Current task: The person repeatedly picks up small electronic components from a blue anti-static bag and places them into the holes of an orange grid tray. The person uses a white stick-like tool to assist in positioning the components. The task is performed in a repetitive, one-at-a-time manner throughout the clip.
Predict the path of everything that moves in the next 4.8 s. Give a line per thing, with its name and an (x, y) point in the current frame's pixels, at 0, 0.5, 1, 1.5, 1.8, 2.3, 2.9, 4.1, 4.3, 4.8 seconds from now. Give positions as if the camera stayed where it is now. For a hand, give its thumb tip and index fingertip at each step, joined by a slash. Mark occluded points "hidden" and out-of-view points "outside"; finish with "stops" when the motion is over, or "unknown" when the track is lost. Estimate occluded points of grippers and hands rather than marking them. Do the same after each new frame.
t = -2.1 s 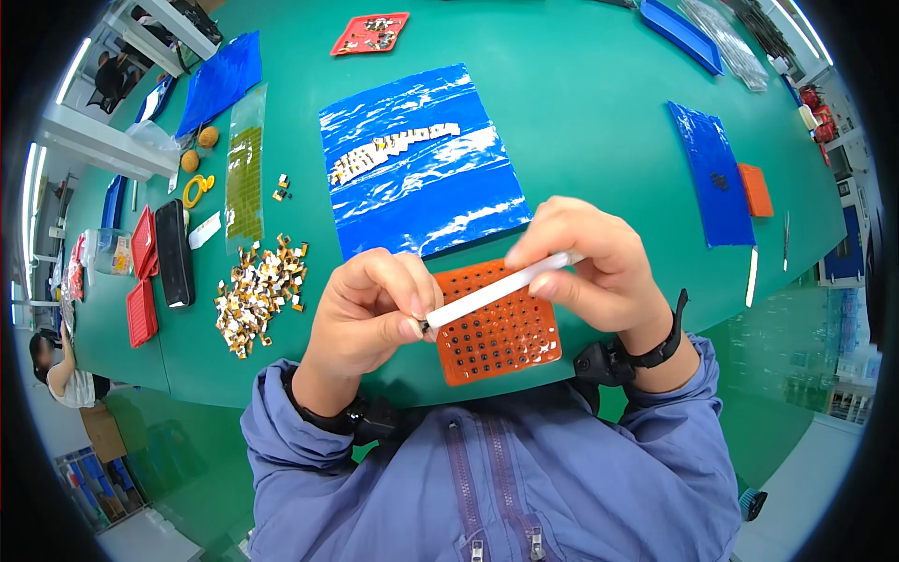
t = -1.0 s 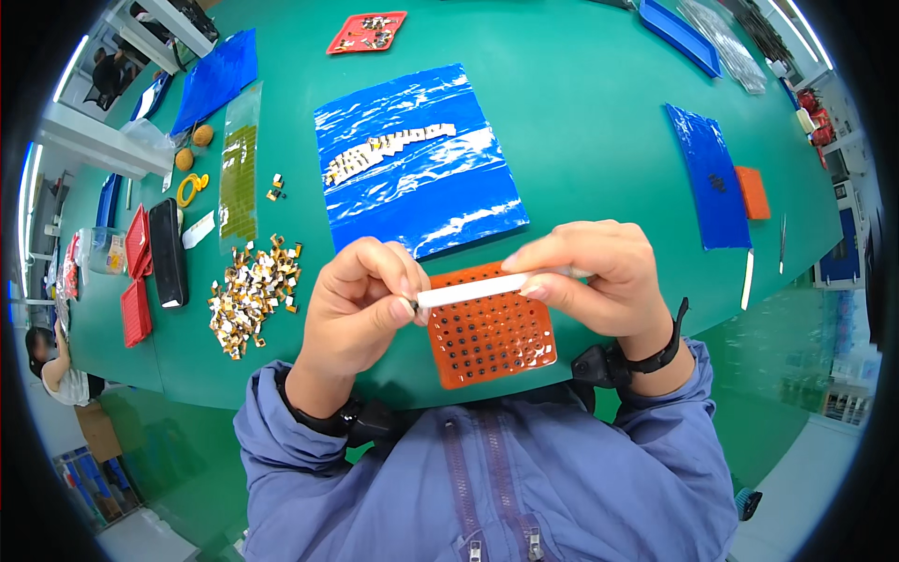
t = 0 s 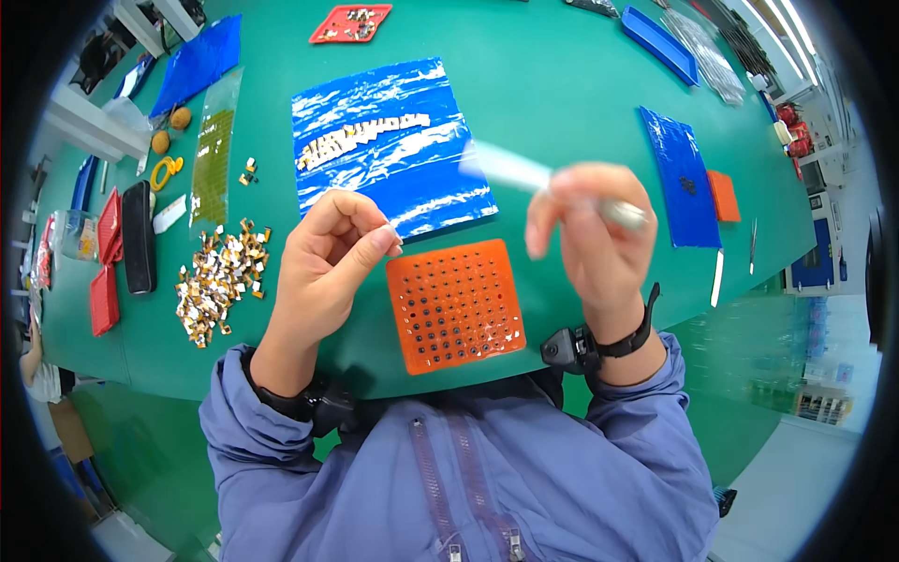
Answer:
white stick tool: (548, 181) (499, 144) (497, 146) (489, 151) (492, 151) (520, 139) (464, 246) (462, 263) (463, 265) (459, 270)
small flex-cable component: (395, 243) (260, 217) hidden hidden hidden hidden hidden hidden hidden hidden
small flex-cable component: hidden hidden hidden hidden (419, 125) (375, 235) (376, 272) (381, 293) stops
left hand: (384, 233)/(380, 228) (255, 219)/(254, 218) (299, 187)/(293, 166) (427, 130)/(423, 120) (416, 137)/(407, 128) (360, 227)/(358, 216) (361, 262)/(357, 258) (381, 299)/(368, 282) stops
right hand: (551, 218)/(540, 200) (487, 189)/(474, 170) (491, 195)/(476, 177) (484, 201)/(472, 179) (486, 201)/(474, 179) (509, 171)/(504, 137) (498, 246)/(492, 228) (485, 264)/(482, 242) stops

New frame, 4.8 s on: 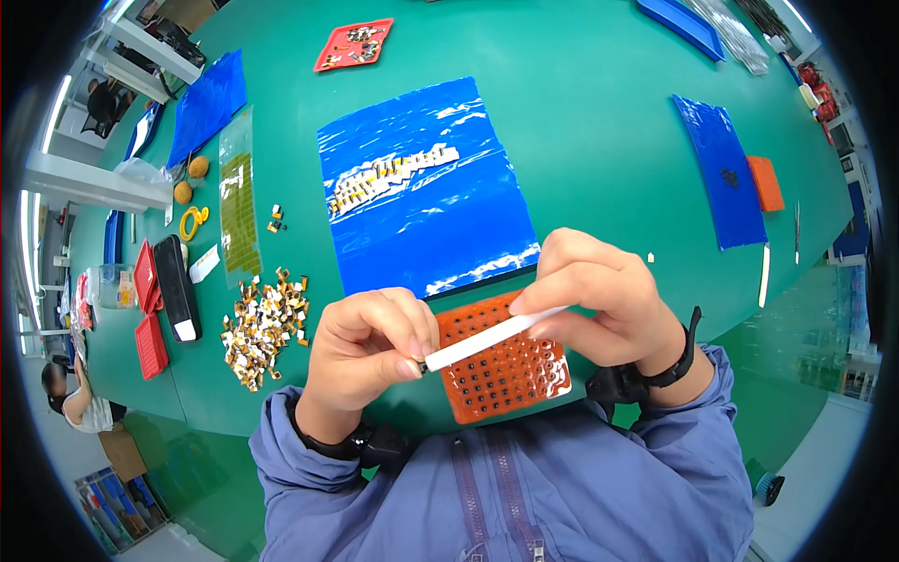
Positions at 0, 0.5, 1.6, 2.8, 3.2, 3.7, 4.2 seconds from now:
white stick tool: (501, 332) (504, 332) (536, 390) (583, 219) (584, 183) (585, 189) (533, 282)
small flex-cable component: (421, 367) (424, 368) (444, 306) hidden hidden hidden hidden
left hand: (422, 374)/(408, 358) (421, 376)/(407, 358) (436, 303)/(429, 298) (265, 293)/(259, 290) (434, 161)/(427, 150) (448, 156)/(438, 146) (389, 322)/(380, 311)
right hand: (532, 326)/(527, 306) (532, 330)/(531, 312) (505, 406)/(530, 388) (598, 188)/(595, 185) (593, 154)/(591, 165) (588, 163)/(593, 173) (554, 291)/(556, 266)

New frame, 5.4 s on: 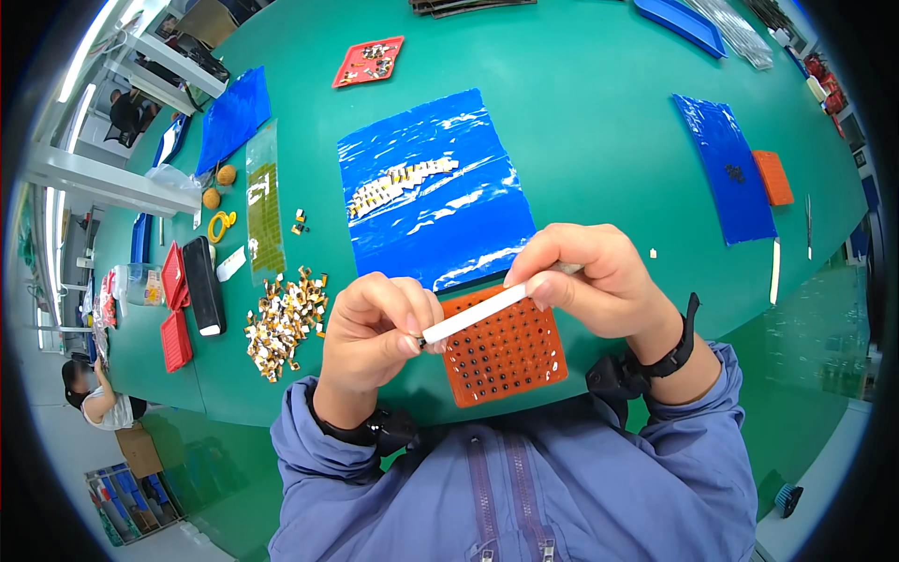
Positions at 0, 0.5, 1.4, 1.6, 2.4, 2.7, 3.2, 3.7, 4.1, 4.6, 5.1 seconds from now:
white stick tool: (499, 302) (499, 300) (501, 302) (498, 304) (501, 307) (502, 307) (500, 312) (500, 312) (501, 313) (550, 359) (517, 388)
small flex-cable component: (421, 341) (421, 341) (423, 342) (420, 344) (423, 345) (424, 346) (428, 350) (430, 350) (426, 344) (431, 297) (435, 291)
left hand: (415, 342)/(402, 328) (414, 338)/(405, 329) (415, 342)/(406, 330) (412, 344)/(404, 331) (416, 346)/(406, 334) (416, 346)/(406, 334) (420, 353)/(410, 338) (425, 352)/(411, 340) (421, 346)/(411, 334) (416, 292)/(407, 288) (428, 295)/(420, 286)
right hand: (527, 293)/(522, 282) (526, 294)/(521, 280) (530, 298)/(523, 278) (526, 300)/(523, 281) (527, 301)/(524, 283) (526, 304)/(524, 281) (525, 304)/(522, 289) (529, 301)/(525, 289) (530, 305)/(524, 297) (524, 390)/(539, 357) (497, 409)/(514, 379)

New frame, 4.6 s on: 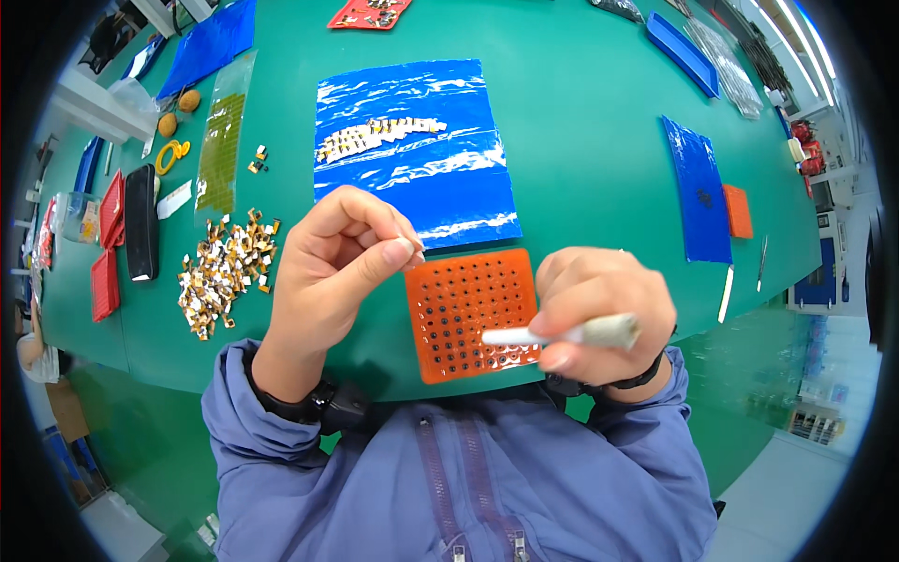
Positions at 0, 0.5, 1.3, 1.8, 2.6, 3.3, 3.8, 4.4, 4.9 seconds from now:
white stick tool: (552, 333) (508, 362) (573, 184) (585, 151) (505, 239) (494, 252) (490, 264) stops
small flex-cable component: hidden hidden hidden hidden (401, 258) (399, 283) (400, 288) (403, 286) (401, 294)
left hand: (402, 245)/(391, 239) (412, 251)/(404, 240) (251, 236)/(243, 224) (430, 127)/(430, 114) (382, 255)/(384, 248) (392, 276)/(378, 270) (391, 280)/(384, 272) (393, 282)/(386, 274) (395, 293)/(386, 284)
right hand: (520, 364)/(541, 329) (483, 385)/(506, 352) (597, 144)/(578, 154) (610, 123)/(582, 133) (536, 238)/(527, 216) (524, 256)/(518, 240) (518, 266)/(514, 252) (511, 277)/(512, 247) (514, 270)/(511, 254)

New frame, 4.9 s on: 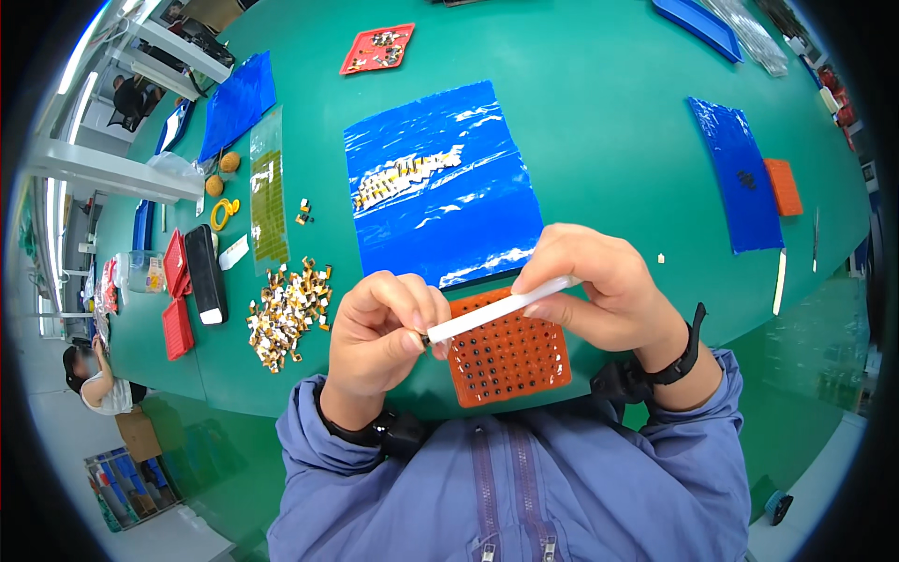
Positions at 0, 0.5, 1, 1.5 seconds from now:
white stick tool: (506, 305) (507, 308) (509, 315) (588, 350)
small flex-cable component: (424, 339) (429, 337) (431, 329) (436, 293)
left hand: (417, 339)/(412, 330) (421, 332)/(414, 327) (421, 325)/(417, 318) (426, 288)/(422, 283)
right hand: (530, 305)/(527, 289) (530, 296)/(529, 293) (533, 303)/(529, 305) (573, 365)/(591, 345)

